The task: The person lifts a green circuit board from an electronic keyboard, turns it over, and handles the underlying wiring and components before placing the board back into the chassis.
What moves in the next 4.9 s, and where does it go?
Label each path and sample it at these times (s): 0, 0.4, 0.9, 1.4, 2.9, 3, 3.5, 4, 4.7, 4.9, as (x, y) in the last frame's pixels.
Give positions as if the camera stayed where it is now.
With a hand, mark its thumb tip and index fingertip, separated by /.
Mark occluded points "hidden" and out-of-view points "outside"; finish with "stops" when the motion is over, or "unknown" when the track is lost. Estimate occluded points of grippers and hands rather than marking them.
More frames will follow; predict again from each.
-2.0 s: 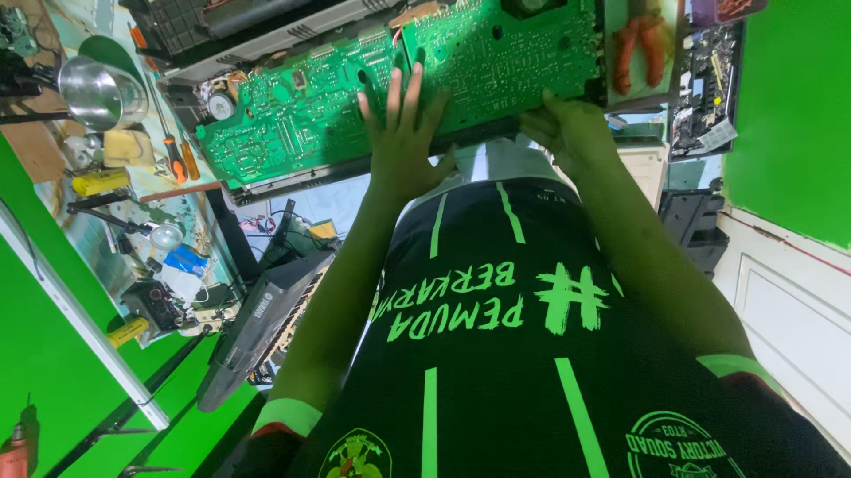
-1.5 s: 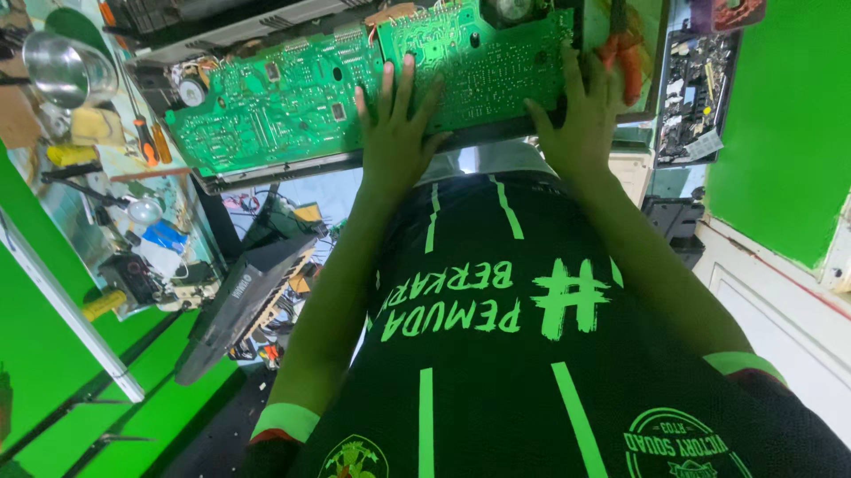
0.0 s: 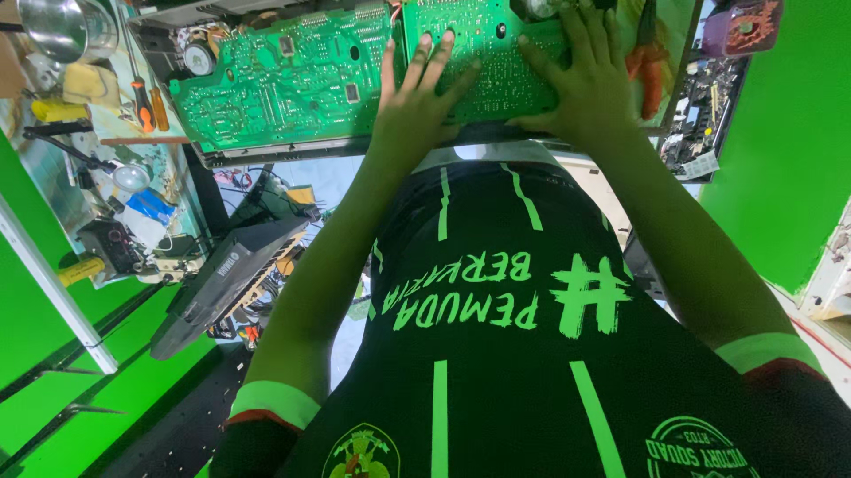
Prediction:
long green circuit board: (379, 73) (386, 67) (381, 66) (376, 58) outside outside outside outside outside outside
left hand: (464, 135)/(480, 63) (469, 128)/(485, 55) (450, 104)/(451, 61) (430, 94)/(436, 48) outside (424, 18)/outside outside outside outside outside
right hand: (512, 129)/(521, 46) (540, 118)/(579, 7) (527, 115)/(549, 46) (541, 89)/(546, 28) outside outside outside outside outside outside

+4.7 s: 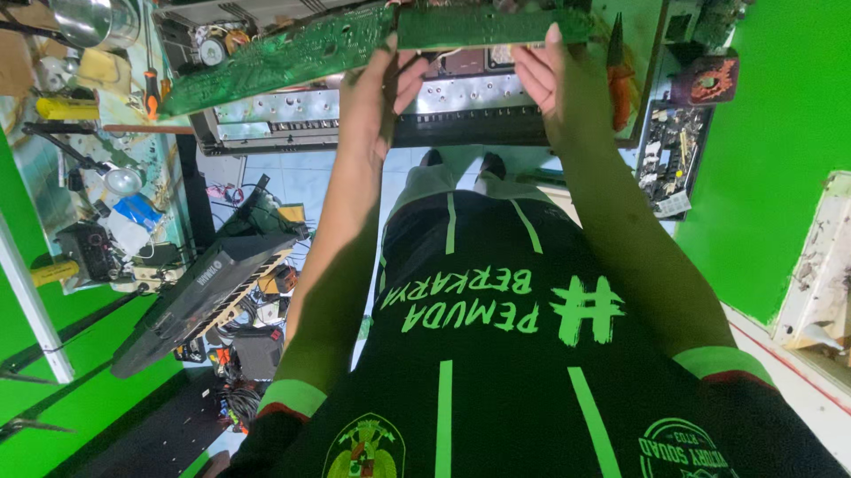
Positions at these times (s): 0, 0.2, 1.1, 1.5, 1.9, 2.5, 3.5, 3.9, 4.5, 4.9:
long green circuit board: (375, 33) (378, 31) (374, 75) (378, 82) (383, 83) (407, 94) (401, 95) (401, 95) (405, 95) (423, 95)
left hand: (383, 41)/(398, 39) (397, 33)/(401, 29) (401, 99)/(403, 91) (408, 103)/(410, 96) (415, 104)/(417, 99) (432, 97)/(444, 110) (510, 162)/(504, 127) (509, 155)/(503, 128) (512, 155)/(509, 139) (486, 183)/(495, 152)
right hand: (557, 34)/(542, 27) (557, 37)/(546, 19) (528, 92)/(526, 82) (528, 100)/(530, 92) (532, 99)/(529, 108) (553, 94)/(534, 109) (536, 109)/(528, 101) (541, 122)/(538, 112) (547, 121)/(546, 111) (563, 124)/(558, 117)

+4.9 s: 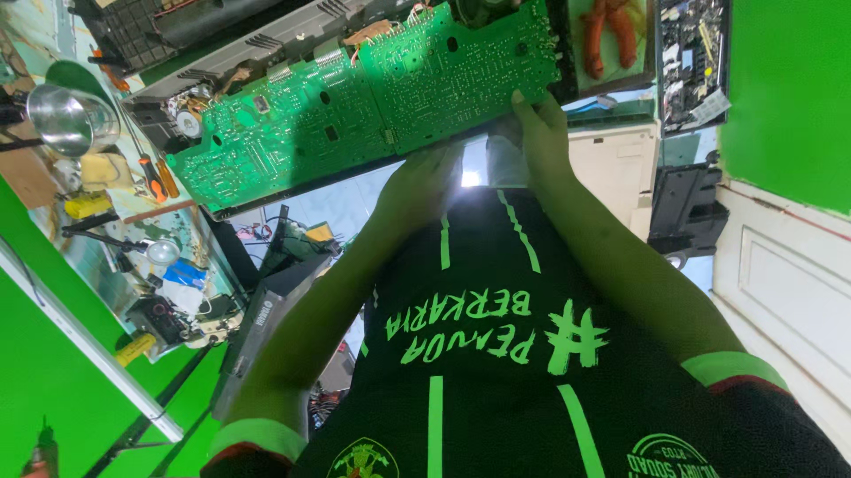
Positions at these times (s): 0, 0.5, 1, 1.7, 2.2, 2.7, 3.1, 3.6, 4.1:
long green circuit board: (364, 109) (373, 124) (348, 135) (351, 138) (351, 141) (350, 144) (350, 147) (339, 146) (316, 139)
left hand: (458, 175)/(458, 140) (493, 144)/(503, 49) (460, 154)/(463, 62) (465, 136)/(464, 41) (477, 147)/(468, 43) (487, 158)/(475, 72) (491, 164)/(475, 81) (467, 158)/(462, 79) (366, 168)/(361, 135)
right hand: (517, 90)/(511, 82) (526, 102)/(518, 96) (513, 104)/(534, 109) (518, 111)/(525, 121) (516, 117)/(530, 132) (479, 152)/(527, 75) (490, 167)/(528, 91) (493, 154)/(495, 105) (498, 124)/(485, 103)

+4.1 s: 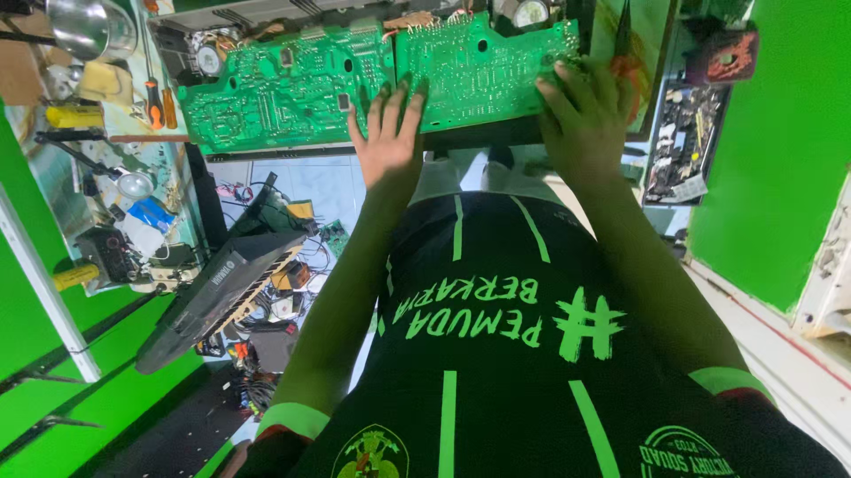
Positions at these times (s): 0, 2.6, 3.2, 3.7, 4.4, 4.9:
long green circuit board: (378, 82) hidden outside outside (371, 75) (373, 75)
left hand: (411, 128)/(416, 93) (299, 13)/outside (424, 108)/(404, 64) (430, 99)/(412, 55) stops
right hand: (549, 110)/(544, 85) (575, 21)/outside (498, 105)/(524, 52) (521, 100)/(540, 43) (520, 93)/(539, 49) (519, 92)/(539, 49)

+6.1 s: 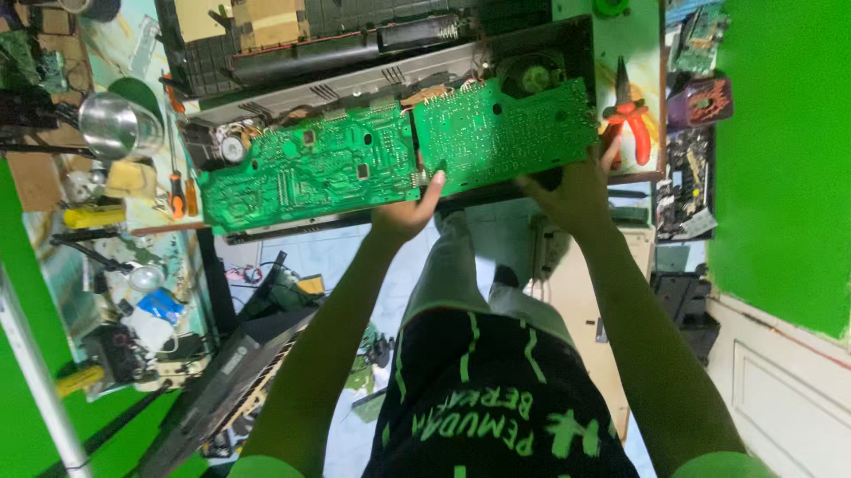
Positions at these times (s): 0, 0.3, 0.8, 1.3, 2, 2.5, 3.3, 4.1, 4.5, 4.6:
long green circuit board: (396, 154) (396, 151) (398, 160) (403, 163) (402, 166) (408, 165) (401, 161) (392, 158) (382, 169) (384, 178)
left hand: (445, 184)/(432, 158) (436, 189)/(430, 172) (432, 187)/(427, 182) (493, 203)/(471, 164) (481, 207)/(503, 125) (488, 210)/(502, 137) (465, 201)/(466, 159) (416, 207)/(401, 165) (397, 223)/(381, 181) (358, 215)/(331, 178)
right hand: (525, 176)/(549, 133) (557, 159)/(555, 160) (550, 168)/(539, 172) (549, 169)/(548, 184) (556, 173)/(558, 181) (563, 175)/(560, 191) (518, 177)/(501, 151) (467, 223)/(468, 204) (419, 204)/(417, 205) (425, 208)/(424, 210)

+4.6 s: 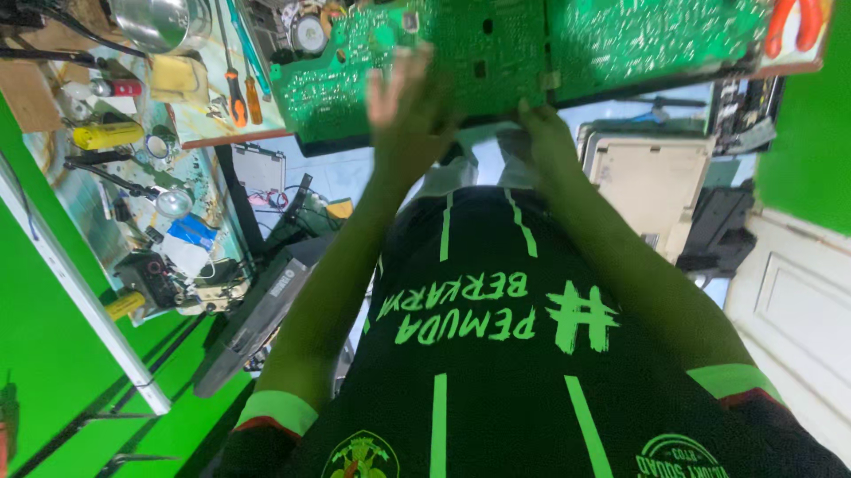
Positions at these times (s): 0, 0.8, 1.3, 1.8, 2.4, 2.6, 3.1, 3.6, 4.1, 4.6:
left hand: (457, 109)/(438, 61) (304, 116)/(283, 112) (305, 126)/(292, 124) (310, 130)/(295, 126) (314, 128)/(301, 120) (329, 132)/(296, 114) (351, 134)/(304, 103) stops
right hand: (526, 101)/(516, 106) (536, 91)/(529, 104) (540, 90)/(529, 86) (538, 87)/(527, 83) (537, 84)/(527, 79) (538, 88)/(529, 81) (546, 75)/(538, 74) (553, 72)/(550, 59) (556, 71)/(557, 53) (552, 68)/(551, 52)

